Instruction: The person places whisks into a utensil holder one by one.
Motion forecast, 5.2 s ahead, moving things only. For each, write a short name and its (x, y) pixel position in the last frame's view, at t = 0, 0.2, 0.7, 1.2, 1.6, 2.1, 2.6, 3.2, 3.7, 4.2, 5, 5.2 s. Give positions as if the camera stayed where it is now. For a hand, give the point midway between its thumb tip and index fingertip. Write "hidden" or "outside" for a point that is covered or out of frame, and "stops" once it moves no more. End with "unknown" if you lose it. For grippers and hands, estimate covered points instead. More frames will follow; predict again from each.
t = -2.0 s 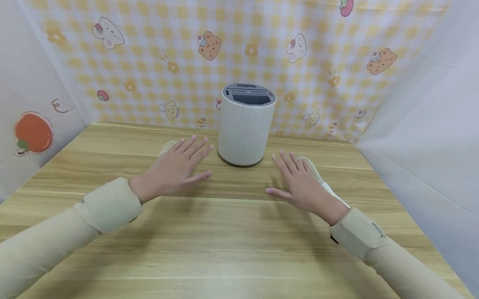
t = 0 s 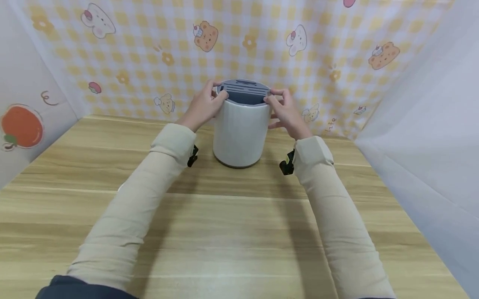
white cylindrical utensil holder: (242, 125) (241, 126) (237, 131) (237, 138) (236, 142) stops
left hand: (221, 85) (219, 86) (216, 90) (213, 96) (212, 100) (212, 104) (213, 103) (209, 105) (195, 116) (163, 133) (151, 162) (152, 164)
right hand: (265, 94) (264, 95) (264, 99) (264, 106) (264, 111) stops

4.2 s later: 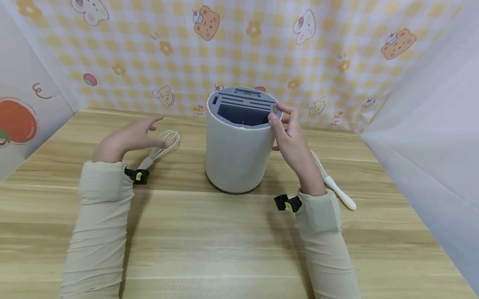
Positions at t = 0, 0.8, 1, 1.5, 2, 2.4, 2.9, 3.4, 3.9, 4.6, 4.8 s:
white whisk: (152, 158) (152, 158) (152, 157) (154, 156) (157, 148) (158, 130) (154, 93) (143, 71) (135, 66) (169, 76) (183, 82)
left hand: (162, 128) (150, 159) (151, 161) (152, 161) (155, 150) (156, 130) (153, 96) (146, 73) (145, 67) (174, 75) (188, 82)

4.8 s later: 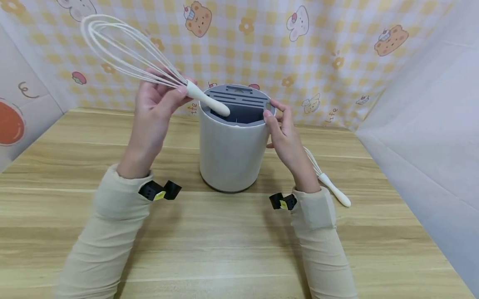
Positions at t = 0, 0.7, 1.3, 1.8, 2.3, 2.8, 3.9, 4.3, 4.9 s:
white whisk: (171, 80) (209, 98) (216, 108) (218, 110) (220, 112) (234, 118) stops
left hand: (178, 80) (211, 98) (212, 98) (210, 86) (215, 90) (217, 95) (200, 93) stops
right hand: (266, 104) (265, 104) (266, 104) (266, 104) (266, 104) (266, 105) (268, 104) (268, 103) (275, 107)

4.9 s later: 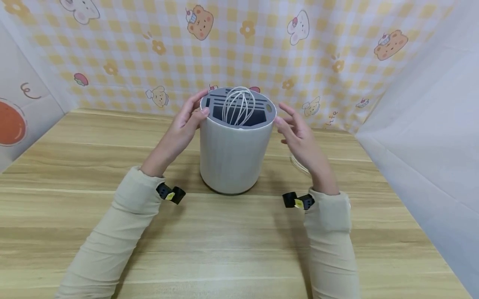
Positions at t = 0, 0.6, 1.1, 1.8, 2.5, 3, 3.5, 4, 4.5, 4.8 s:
white whisk: (304, 167) (304, 167) (304, 167) (320, 175) (328, 157) (334, 138) (349, 118) (365, 101) (319, 106) (286, 110)
right hand: (276, 109) (319, 141) (318, 169) (313, 178) (319, 158) (326, 137) (342, 115) (353, 96) (306, 100) (282, 106)

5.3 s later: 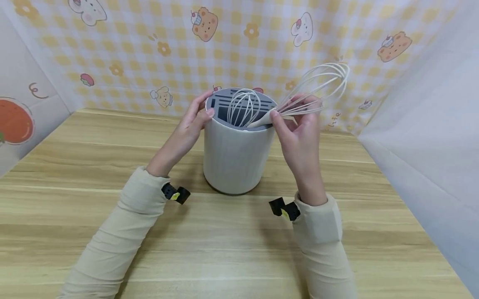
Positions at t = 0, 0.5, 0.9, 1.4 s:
white whisk: (283, 110) (268, 114) (264, 118) (253, 121)
right hand: (280, 105) (263, 109) (262, 104) (257, 99)

